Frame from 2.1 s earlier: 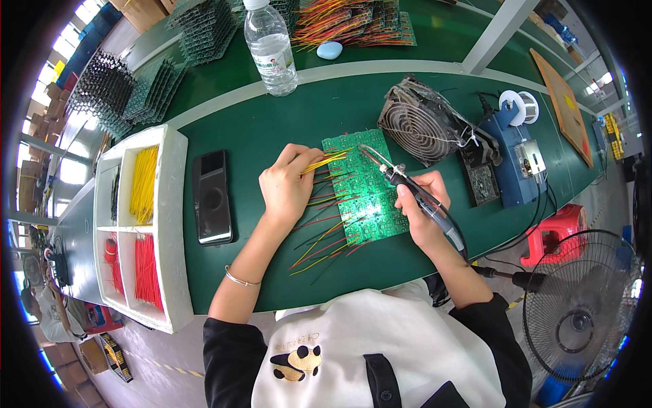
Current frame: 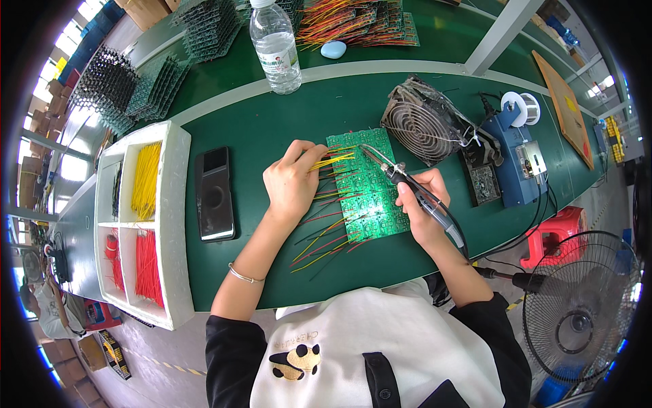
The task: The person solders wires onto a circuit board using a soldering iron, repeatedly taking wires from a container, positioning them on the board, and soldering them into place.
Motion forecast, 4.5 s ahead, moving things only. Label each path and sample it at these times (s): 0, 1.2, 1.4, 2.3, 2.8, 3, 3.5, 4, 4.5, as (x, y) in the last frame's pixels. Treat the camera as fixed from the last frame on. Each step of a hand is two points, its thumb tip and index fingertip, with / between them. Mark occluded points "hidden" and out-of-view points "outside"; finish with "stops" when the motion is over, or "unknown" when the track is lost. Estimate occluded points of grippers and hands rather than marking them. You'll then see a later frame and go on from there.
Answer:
soldering iron: (413, 188) (421, 212) (417, 212) (414, 213) (413, 213) (414, 213) stops
left hand: (316, 159)/(323, 151) (327, 174)/(327, 166) (324, 174)/(325, 166) unknown
right hand: (400, 186)/(410, 183) (411, 208)/(421, 207) (405, 211)/(415, 209) (403, 212)/(414, 212) (403, 212)/(414, 212) (404, 212)/(414, 212) (402, 211)/(413, 212) (402, 212)/(413, 211) (407, 212)/(417, 209)

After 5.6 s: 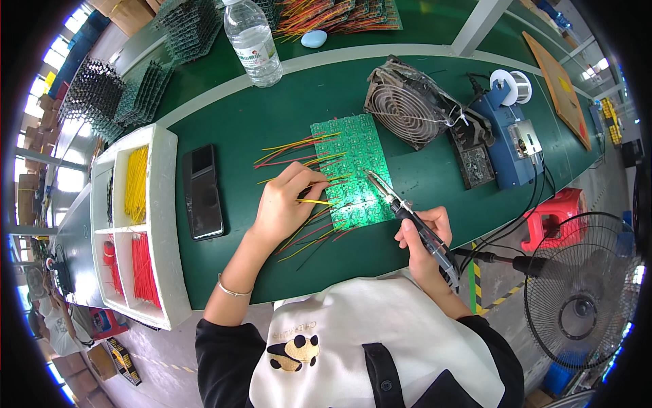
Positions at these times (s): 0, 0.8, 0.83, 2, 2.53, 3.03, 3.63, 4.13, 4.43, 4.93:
soldering iron: (412, 220) (407, 222) (407, 221) (401, 232) (404, 229) (402, 229) (406, 226) (417, 225) (418, 238) (412, 242)
bunch of yellow wires: (314, 196) (315, 200) (315, 198) (319, 207) (321, 209) (321, 208) (321, 207) (327, 215) (338, 204) (339, 201)
left hand: (323, 186)/(322, 182) (324, 187)/(326, 181) (324, 187)/(326, 180) (325, 187)/(328, 180) (324, 188)/(327, 180) (325, 188)/(328, 180) (324, 188)/(326, 179) (326, 212)/(318, 204) (329, 204)/(326, 201) (331, 203)/(326, 200)
right hand: (404, 222)/(415, 220) (399, 224)/(410, 223) (399, 223)/(410, 222) (390, 231)/(401, 226) (394, 230)/(406, 226) (393, 230)/(402, 227) (398, 227)/(409, 221) (412, 233)/(424, 227) (410, 244)/(423, 234) (403, 246)/(415, 239)

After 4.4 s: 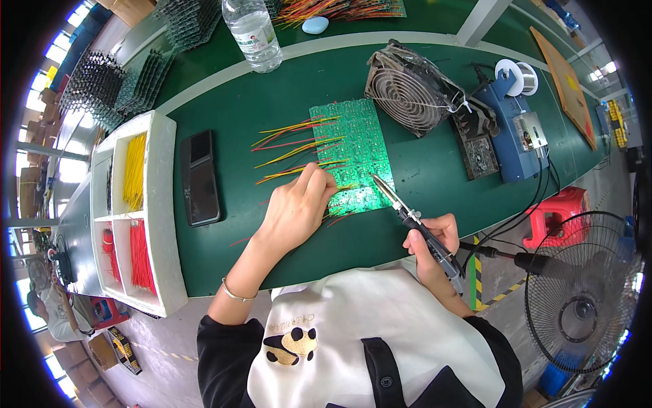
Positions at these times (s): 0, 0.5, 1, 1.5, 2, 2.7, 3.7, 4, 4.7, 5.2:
soldering iron: (419, 227) (412, 231) (409, 232) (404, 237) (404, 238) (424, 230) (432, 229) (423, 241) (421, 243) (418, 244)
bunch of yellow wires: (337, 190) (338, 187) (338, 188) (338, 187) (333, 189) (326, 192) (343, 210) (342, 210) (345, 207) (347, 208)
right hand: (410, 233)/(424, 224) (403, 236)/(416, 228) (400, 235)/(412, 229) (397, 238)/(410, 233) (397, 240)/(408, 235) (421, 237)/(432, 229) (428, 233)/(439, 232) (415, 248)/(428, 239) (418, 250)/(430, 245) (416, 250)/(427, 246)

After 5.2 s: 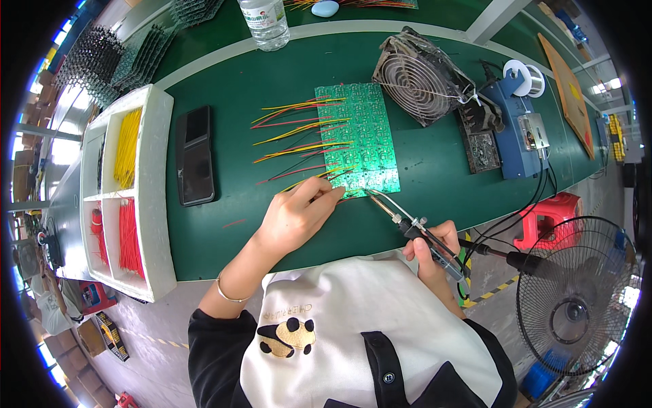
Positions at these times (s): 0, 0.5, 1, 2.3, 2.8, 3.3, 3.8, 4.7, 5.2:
soldering iron: (418, 235) (416, 235) (415, 237) (415, 238) (415, 239) (414, 236) (413, 237) (445, 184) (449, 170)
bunch of yellow wires: (347, 193) (348, 193) (349, 192) (350, 191) (350, 192) (350, 191) (349, 190) (326, 205) (313, 214)
left hand: (329, 199)/(338, 192) (329, 204)/(340, 193) (330, 201)/(339, 192) (333, 200)/(339, 193) (332, 200)/(340, 191) (330, 200)/(338, 191) (329, 200)/(338, 191) (313, 191)/(313, 177) (131, 232)/(126, 228)
right hand: (415, 240)/(427, 236) (412, 242)/(423, 236) (407, 244)/(420, 238) (409, 244)/(423, 239) (408, 244)/(420, 239) (408, 243)/(421, 237) (408, 244)/(421, 238) (442, 188)/(447, 188) (444, 161)/(444, 164)

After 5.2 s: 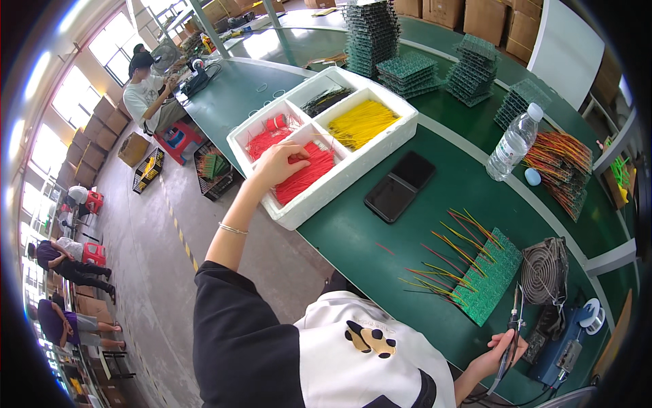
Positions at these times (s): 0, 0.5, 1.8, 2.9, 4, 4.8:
bunch of red wires: (303, 160) (292, 142) (286, 147) (286, 137) (298, 159) (271, 122)
left hand: (306, 163)/(305, 157) (293, 142)/(294, 142) (286, 135)/(287, 136) (289, 130)/(289, 125) (301, 162)/(297, 160) (268, 127)/(264, 128)

